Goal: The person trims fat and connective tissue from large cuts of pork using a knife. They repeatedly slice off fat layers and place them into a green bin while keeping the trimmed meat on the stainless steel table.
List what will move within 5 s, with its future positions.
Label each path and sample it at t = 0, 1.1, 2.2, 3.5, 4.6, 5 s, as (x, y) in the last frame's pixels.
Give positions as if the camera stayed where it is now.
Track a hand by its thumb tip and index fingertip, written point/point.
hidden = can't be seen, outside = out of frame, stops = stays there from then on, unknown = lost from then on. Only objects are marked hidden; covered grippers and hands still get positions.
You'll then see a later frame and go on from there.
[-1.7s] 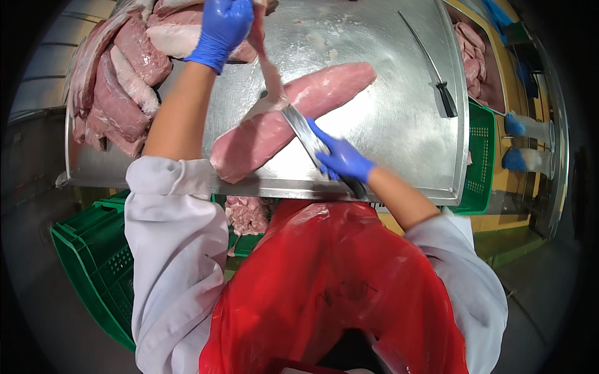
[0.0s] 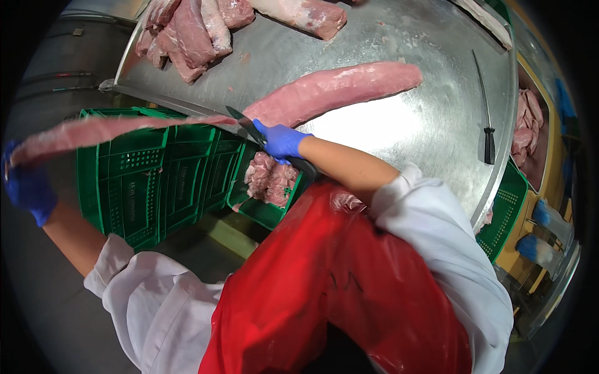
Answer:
large black-handled knife: (262, 138) (309, 78) (374, 107) (445, 126) (349, 132) (400, 199)
lean pink pork loin: (328, 90) (318, 102) (340, 111) (336, 107) (345, 119) (381, 103)
cut half of lean pork loin: hidden hidden hidden hidden (290, 130) (297, 117)
right hand: (276, 150)/(259, 121) (326, 83)/(307, 67) (400, 122)/(384, 104) (441, 143)/(454, 117) (360, 149)/(365, 144) (406, 219)/(412, 213)

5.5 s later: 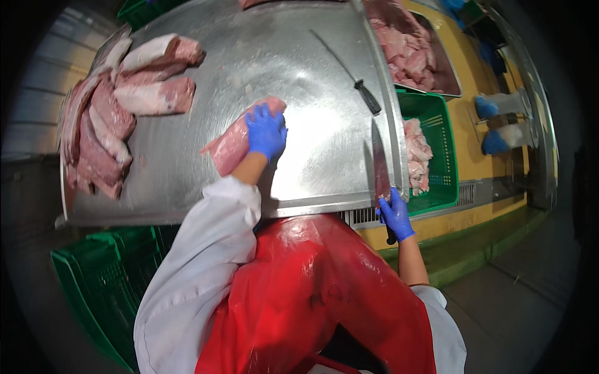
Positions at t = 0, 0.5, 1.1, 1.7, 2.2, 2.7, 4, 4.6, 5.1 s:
large black-handled knife: (382, 180) (281, 110) (362, 143) (407, 186) (384, 155) (326, 153) (301, 136) (281, 69) (283, 92)
lean pink pork loin: (243, 137) (255, 153) (258, 158) (423, 19) hidden hidden hidden hidden hidden
pork loin with white fat cap: (154, 97) (154, 97) (154, 97) (154, 97) (154, 97) (154, 97) (246, 136) (254, 131) (261, 127)
left hand: (285, 123)/(276, 113) (276, 157)/(271, 141) (250, 172)/(240, 153) (200, 121)/(205, 117) (243, 155)/(244, 149) (168, 144)/(162, 124) (245, 125)/(221, 104) unknown
right hand: (378, 197)/(380, 193) (299, 121)/(283, 99) (379, 162)/(372, 136) (402, 213)/(415, 189) (389, 188)/(395, 157) (334, 179)/(338, 148) (296, 150)/(301, 133) (278, 75)/(283, 54) (280, 97)/(282, 72)

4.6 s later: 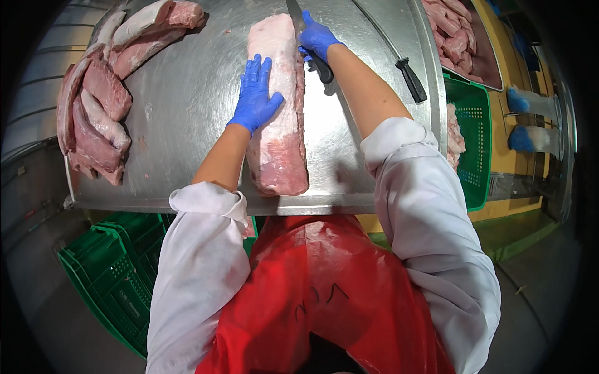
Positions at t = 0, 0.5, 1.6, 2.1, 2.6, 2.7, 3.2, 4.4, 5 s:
large black-handled knife: (303, 33) (307, 62) (419, 182) (429, 185) (335, 75) (324, 98) (310, 178) (268, 160) (320, 71)
pork loin with white fat cap: (269, 108) (277, 104) (259, 83) (285, 125) (287, 123) (286, 125) (286, 130) (286, 130) (291, 133)
long ragged strip of pork: hidden hidden hidden hidden (324, 42) (314, 37) (223, 106) (131, 281) hidden
right hand: (300, 40)/(307, 15) (303, 68)/(305, 37) (412, 207)/(430, 174) (418, 204)/(440, 177) (326, 75)/(337, 48) (320, 105)/(318, 72) (306, 178)/(284, 145) (286, 169)/(261, 143) (324, 83)/(318, 47)

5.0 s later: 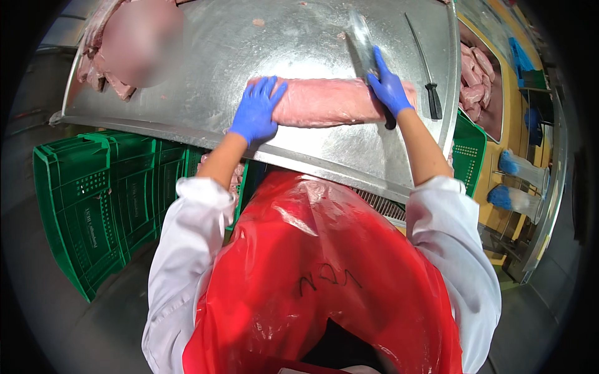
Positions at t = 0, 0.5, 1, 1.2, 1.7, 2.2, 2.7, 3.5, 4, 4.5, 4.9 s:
large black-handled knife: (370, 65) (297, 58) (305, 73) (343, 119) (391, 145) (333, 124) (315, 103) (340, 137) (366, 174) (356, 160) (407, 190)
pork loin with white fat cap: (329, 102) (342, 105) stops
short strip of fatty pork trimming: hidden hidden hidden hidden hidden (318, 103) (312, 105) (307, 117) (319, 124) (416, 154) (492, 209)
left hand: (273, 116)/(284, 83) (262, 102)/(252, 79) (242, 101)/(233, 85) (243, 96)/(235, 85) (317, 91)/(317, 101) (305, 95)/(305, 102) (295, 97)/(294, 105) (291, 109)/(291, 116) (301, 111)/(305, 106) (436, 150)/(430, 146) (473, 179)/(503, 155)
right hand: (368, 75)/(376, 47) (312, 70)/(298, 47) (331, 87)/(309, 67) (354, 124)/(334, 99) (399, 168)/(395, 133) (355, 149)/(339, 118) (339, 135)/(326, 104) (359, 157)/(342, 130) (383, 198)/(370, 170) (361, 176)/(357, 154) (404, 206)/(414, 180)

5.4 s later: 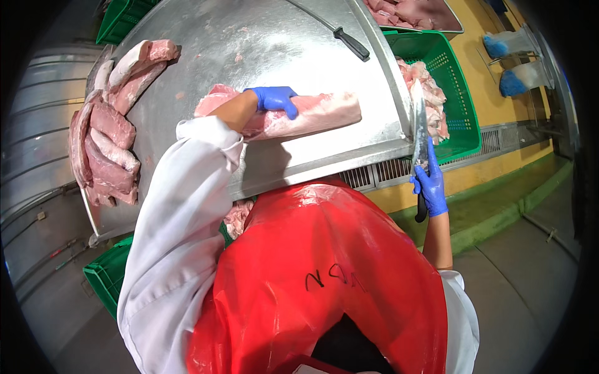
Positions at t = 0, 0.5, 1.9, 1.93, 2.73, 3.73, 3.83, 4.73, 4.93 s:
large black-handled knife: (419, 150) (400, 146) (356, 82) (353, 79) (313, 86) (320, 152) (359, 152) (315, 105) (293, 85)
pork loin with white fat cap: (281, 112) (257, 100) (279, 94) (276, 93) (257, 92) (267, 100) (264, 102) (251, 111) (251, 109)
left hand: (295, 116)/(297, 110) (220, 119)/(220, 119) (294, 92)/(280, 64) (286, 90)/(271, 65) (250, 100)/(251, 84) (254, 111)/(246, 90) (265, 110)/(253, 87) (278, 79)/(275, 82) (273, 70)/(272, 73)
right hand: (416, 168)/(430, 142) (399, 159)/(410, 132) (354, 96)/(369, 70) (349, 92)/(364, 65) (305, 92)/(322, 65) (326, 165)/(331, 131) (360, 172)/(368, 141) (320, 117)/(311, 86) (292, 93)/(286, 66)

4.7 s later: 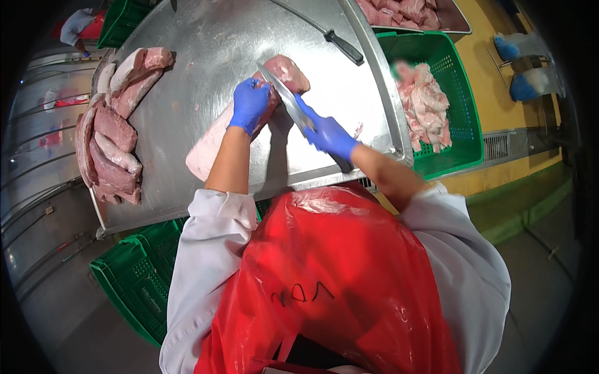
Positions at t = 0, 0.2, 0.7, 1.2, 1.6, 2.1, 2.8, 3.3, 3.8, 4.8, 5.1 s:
large black-handled knife: (301, 117) (280, 96) (294, 139) (263, 119) (255, 130) (258, 170) (231, 179) (203, 168) (185, 198) (275, 95) (319, 146)
long strip of pork fat: hidden hidden (248, 93) (224, 96) (207, 102) (180, 139) (145, 168) (129, 161) (100, 148) hidden hidden
left hand: (266, 88)/(263, 92) (260, 80)/(260, 83) (240, 75)/(245, 77) (207, 75)/(210, 76) (182, 85)/(188, 84) (138, 100)/(139, 103) (90, 134)/(91, 132) unknown
right hand: (306, 129)/(297, 97) (278, 104)/(273, 75) (292, 143)/(281, 111) (254, 118)/(243, 92) (238, 125)/(227, 98) (259, 171)/(242, 144) (234, 184)/(223, 163) (196, 171)/(191, 148) (192, 204)/(174, 181) (276, 103)/(271, 73) (327, 165)/(324, 133)

